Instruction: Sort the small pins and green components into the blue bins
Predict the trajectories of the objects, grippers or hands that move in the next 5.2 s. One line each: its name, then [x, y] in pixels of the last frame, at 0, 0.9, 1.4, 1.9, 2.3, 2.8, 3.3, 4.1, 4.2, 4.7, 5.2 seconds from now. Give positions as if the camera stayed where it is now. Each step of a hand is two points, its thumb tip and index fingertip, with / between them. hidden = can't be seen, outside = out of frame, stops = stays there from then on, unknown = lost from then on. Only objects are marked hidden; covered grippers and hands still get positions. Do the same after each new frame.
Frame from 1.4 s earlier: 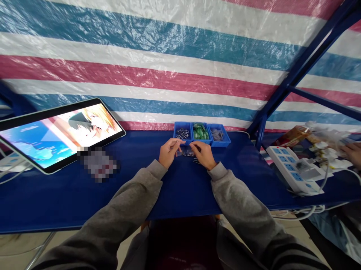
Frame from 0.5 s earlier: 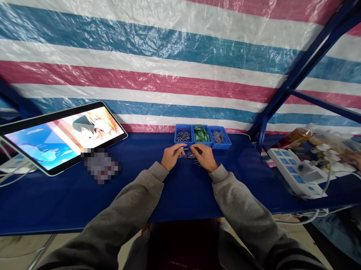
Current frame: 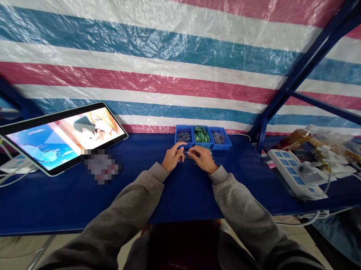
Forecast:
left hand: [184, 148]/[187, 145] [185, 143]/[183, 143] [186, 159]/[184, 159] [186, 158]/[184, 160] [186, 157]/[184, 158] [186, 156]/[186, 157] [188, 153]/[187, 153] [184, 147]/[185, 151] [185, 148]/[185, 150] [186, 148]/[186, 149] [185, 147]/[187, 145]
right hand: [188, 152]/[188, 154] [194, 148]/[192, 150] [194, 162]/[195, 162] [196, 164]/[196, 164] [195, 163]/[196, 163] [190, 154]/[190, 155] [192, 148]/[192, 151] [191, 148]/[192, 151] [192, 148]/[193, 151] [190, 149]/[191, 154] [192, 147]/[192, 150]

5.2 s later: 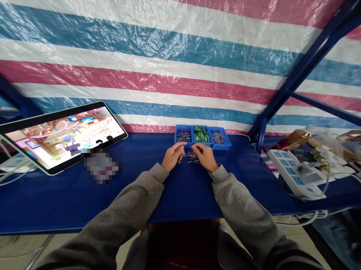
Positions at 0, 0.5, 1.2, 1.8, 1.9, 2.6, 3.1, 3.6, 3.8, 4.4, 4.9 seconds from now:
left hand: [185, 146]/[187, 145] [186, 148]/[186, 149] [186, 149]/[184, 150] [184, 147]/[182, 155] [185, 147]/[184, 153] [184, 148]/[183, 149] [186, 149]/[185, 152] [185, 148]/[184, 151] [185, 148]/[183, 151] [183, 147]/[182, 151] [184, 148]/[184, 148]

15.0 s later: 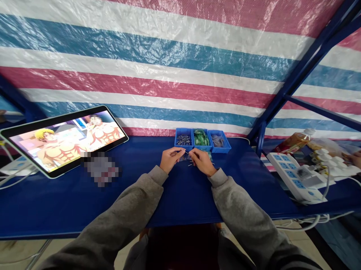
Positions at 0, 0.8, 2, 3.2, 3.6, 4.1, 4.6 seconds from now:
left hand: [185, 151]/[185, 152] [184, 155]/[183, 154] [187, 156]/[187, 156] [188, 154]/[185, 154] [185, 150]/[181, 158] [183, 148]/[179, 157] [182, 153]/[183, 147]
right hand: [189, 152]/[191, 159] [193, 149]/[192, 154] [190, 153]/[189, 157] [192, 151]/[190, 154] [191, 155]/[186, 150] [193, 150]/[191, 153] [194, 149]/[194, 151]

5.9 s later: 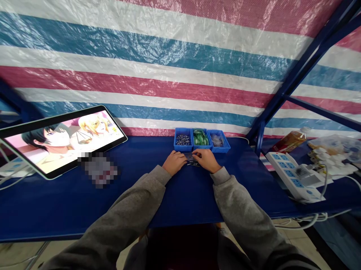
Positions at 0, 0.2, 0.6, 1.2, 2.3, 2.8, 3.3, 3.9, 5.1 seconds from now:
left hand: [187, 162]/[187, 162] [185, 159]/[187, 160] [183, 156]/[188, 156] [188, 154]/[187, 151] [187, 153]/[187, 155] [188, 154]/[188, 155] [188, 154]/[187, 157] [187, 151]/[185, 156] [188, 156]/[185, 157]

